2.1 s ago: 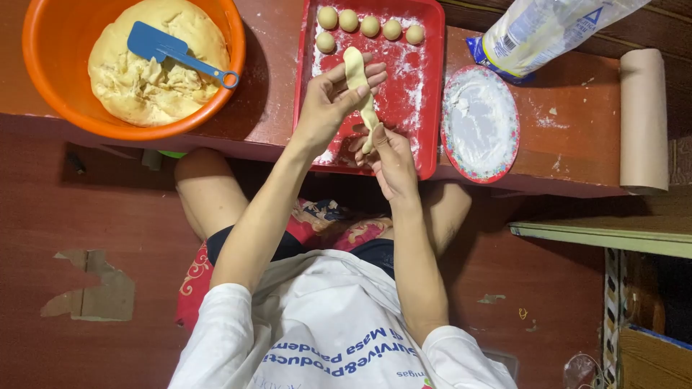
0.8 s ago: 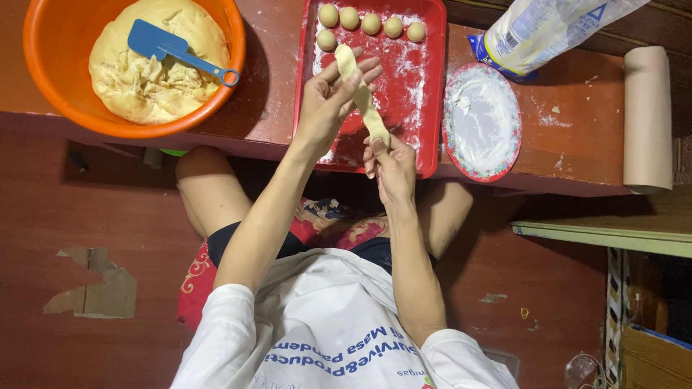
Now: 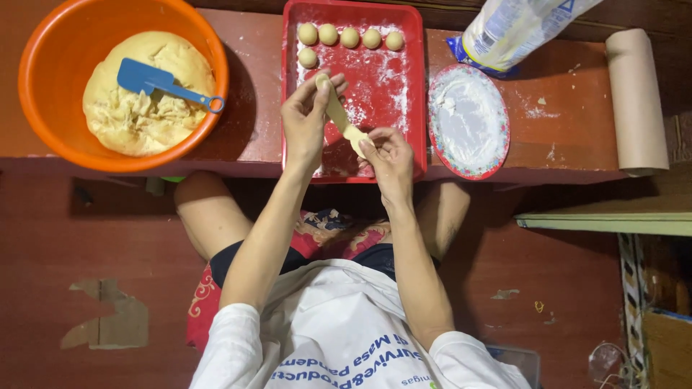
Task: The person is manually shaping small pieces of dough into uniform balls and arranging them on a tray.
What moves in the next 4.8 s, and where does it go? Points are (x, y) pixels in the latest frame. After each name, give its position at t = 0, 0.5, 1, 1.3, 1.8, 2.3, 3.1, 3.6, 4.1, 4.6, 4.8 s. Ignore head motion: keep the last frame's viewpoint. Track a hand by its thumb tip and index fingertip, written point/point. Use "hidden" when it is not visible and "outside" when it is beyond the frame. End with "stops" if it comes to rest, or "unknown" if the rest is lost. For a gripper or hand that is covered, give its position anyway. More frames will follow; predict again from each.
small piece of pale yellow dough: (339, 117) (355, 125) (346, 119) (342, 112) (354, 125) (351, 123) (346, 133) (339, 127) (342, 131) (332, 127) (332, 128)
left hand: (329, 85)/(330, 70) (347, 108)/(358, 100) (340, 106)/(343, 97) (355, 121)/(344, 99) (361, 134)/(355, 112) (357, 128)/(351, 116) (357, 135)/(345, 120) (351, 133)/(333, 104) (348, 138)/(338, 114) (323, 122)/(318, 112) (344, 148)/(320, 101)
right hand: (363, 146)/(369, 135) (361, 123)/(361, 120) (345, 131)/(340, 138) (350, 139)/(346, 141) (353, 130)/(369, 107) (350, 137)/(347, 139) (361, 136)/(364, 129) (355, 119)/(356, 107) (347, 125)/(352, 109) (328, 147)/(346, 115) (345, 143)/(347, 130)

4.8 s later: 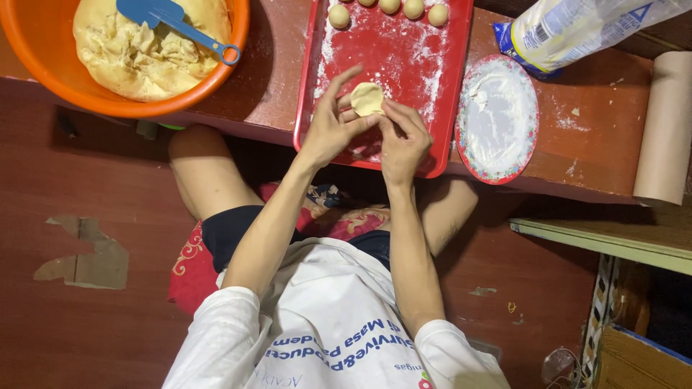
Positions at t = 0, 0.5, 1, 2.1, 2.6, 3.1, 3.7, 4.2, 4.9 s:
small piece of pale yellow dough: (367, 98) (362, 93) (353, 92) (345, 90) (350, 98) (355, 106) (421, 124) (398, 118) hidden
left hand: (376, 124)/(359, 65) (374, 116)/(367, 71) (365, 98)/(356, 71) (370, 97)/(353, 68) (343, 75)/(340, 88) (331, 67)/(364, 99) (366, 66)/(377, 37) (374, 74)/(384, 59) (380, 74)/(388, 31)
right hand: (376, 118)/(382, 104) (375, 120)/(380, 105) (403, 134)/(409, 124) (369, 112)/(381, 106) (244, 49)/(231, 11) (415, 91)/(401, 69) (456, 107)/(417, 128) (400, 94)/(428, 63) (404, 106)/(398, 43)

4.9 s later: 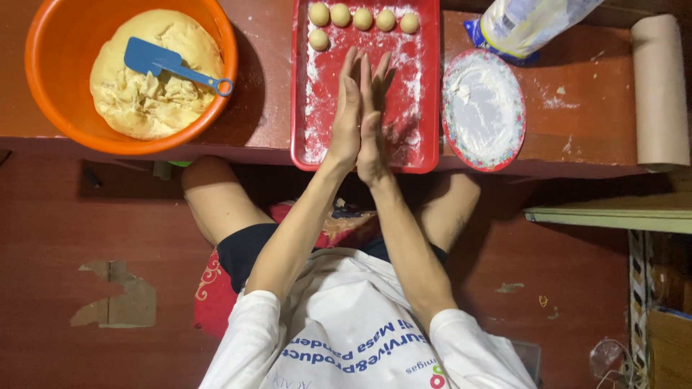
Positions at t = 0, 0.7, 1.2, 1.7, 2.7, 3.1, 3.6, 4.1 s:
small piece of pale yellow dough: hidden hidden hidden (337, 121) (353, 115) (333, 126) hidden hidden
left hand: (348, 86)/(354, 49) (334, 93)/(359, 60) (337, 107)/(369, 60) (311, 88)/(348, 117) (343, 111)/(364, 127) (314, 84)/(343, 69) (327, 141)/(335, 72) (348, 135)/(371, 112)
right hand: (374, 111)/(360, 56) (352, 133)/(351, 53) (383, 135)/(381, 53) (394, 101)/(385, 87) (354, 121)/(354, 100) (328, 129)/(333, 95) (347, 116)/(354, 56) (343, 138)/(335, 59)

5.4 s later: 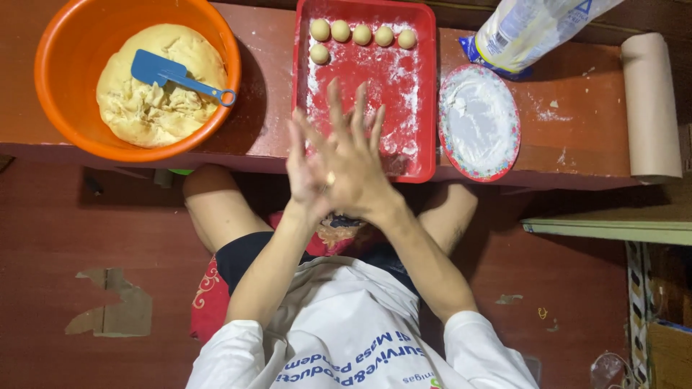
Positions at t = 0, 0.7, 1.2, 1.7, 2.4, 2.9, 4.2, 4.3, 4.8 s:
small piece of pale yellow dough: (330, 178) hidden hidden hidden hidden hidden (350, 156) (340, 150) (354, 139)
left hand: (287, 126)/(355, 110) (267, 124)/(330, 89) (292, 151)/(341, 112) (270, 122)/(336, 95) (289, 149)/(339, 126) (305, 163)/(352, 104) (363, 139)/(378, 136) (314, 119)/(348, 132) (364, 144)/(354, 116)
right hand: (298, 169)/(296, 116) (287, 224)/(296, 123) (299, 185)/(306, 100) (309, 207)/(307, 128) (298, 206)/(298, 120) (301, 205)/(299, 123) (415, 103)/(414, 73) (388, 126)/(387, 95) (365, 153)/(366, 129)

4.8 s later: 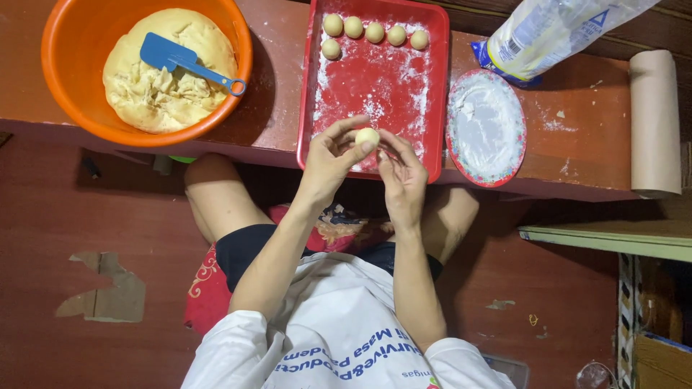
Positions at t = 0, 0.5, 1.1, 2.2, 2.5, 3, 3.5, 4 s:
small piece of pale yellow dough: (367, 139) (366, 147) (359, 153) stops
left hand: (377, 145)/(368, 116) (368, 153)/(363, 131) (367, 162)/(357, 132) (360, 155)/(349, 133) (363, 157)/(357, 140) (361, 155)/(356, 143) (364, 157)/(357, 143) (366, 161)/(358, 144)
right hand: (377, 154)/(379, 130) (362, 159)/(372, 135) (346, 178)/(365, 135) (360, 156)/(366, 139) (363, 154)/(367, 135) (361, 158)/(368, 136) stops

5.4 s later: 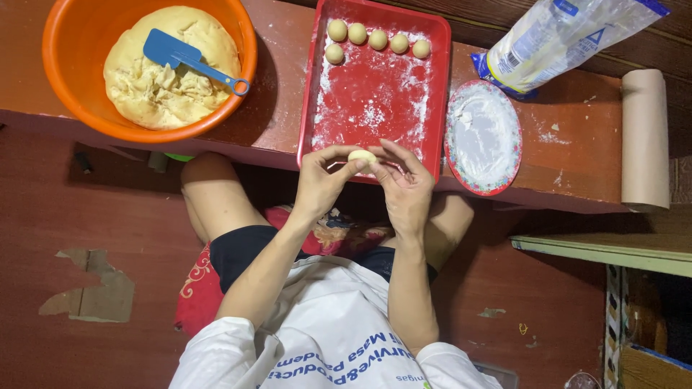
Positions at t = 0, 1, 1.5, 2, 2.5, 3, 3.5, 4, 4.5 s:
small piece of pale yellow dough: (362, 159) (367, 160) (363, 157) (358, 164) (384, 138) (373, 120) (377, 118) (379, 113) (376, 125)
left hand: (367, 164)/(362, 148) (367, 164)/(361, 149) (360, 159)/(358, 152) (367, 168)/(364, 159) (338, 143)/(326, 122) (297, 111)/(294, 126) (310, 112)/(299, 136) (315, 120)/(301, 142) (315, 121)/(302, 142)
right hand: (364, 164)/(378, 139) (371, 165)/(385, 141) (369, 162)/(385, 139) (365, 164)/(357, 146) (384, 138)/(384, 127) (387, 114)/(415, 84) (378, 123)/(395, 68) (379, 117)/(391, 56) (367, 129)/(384, 78)

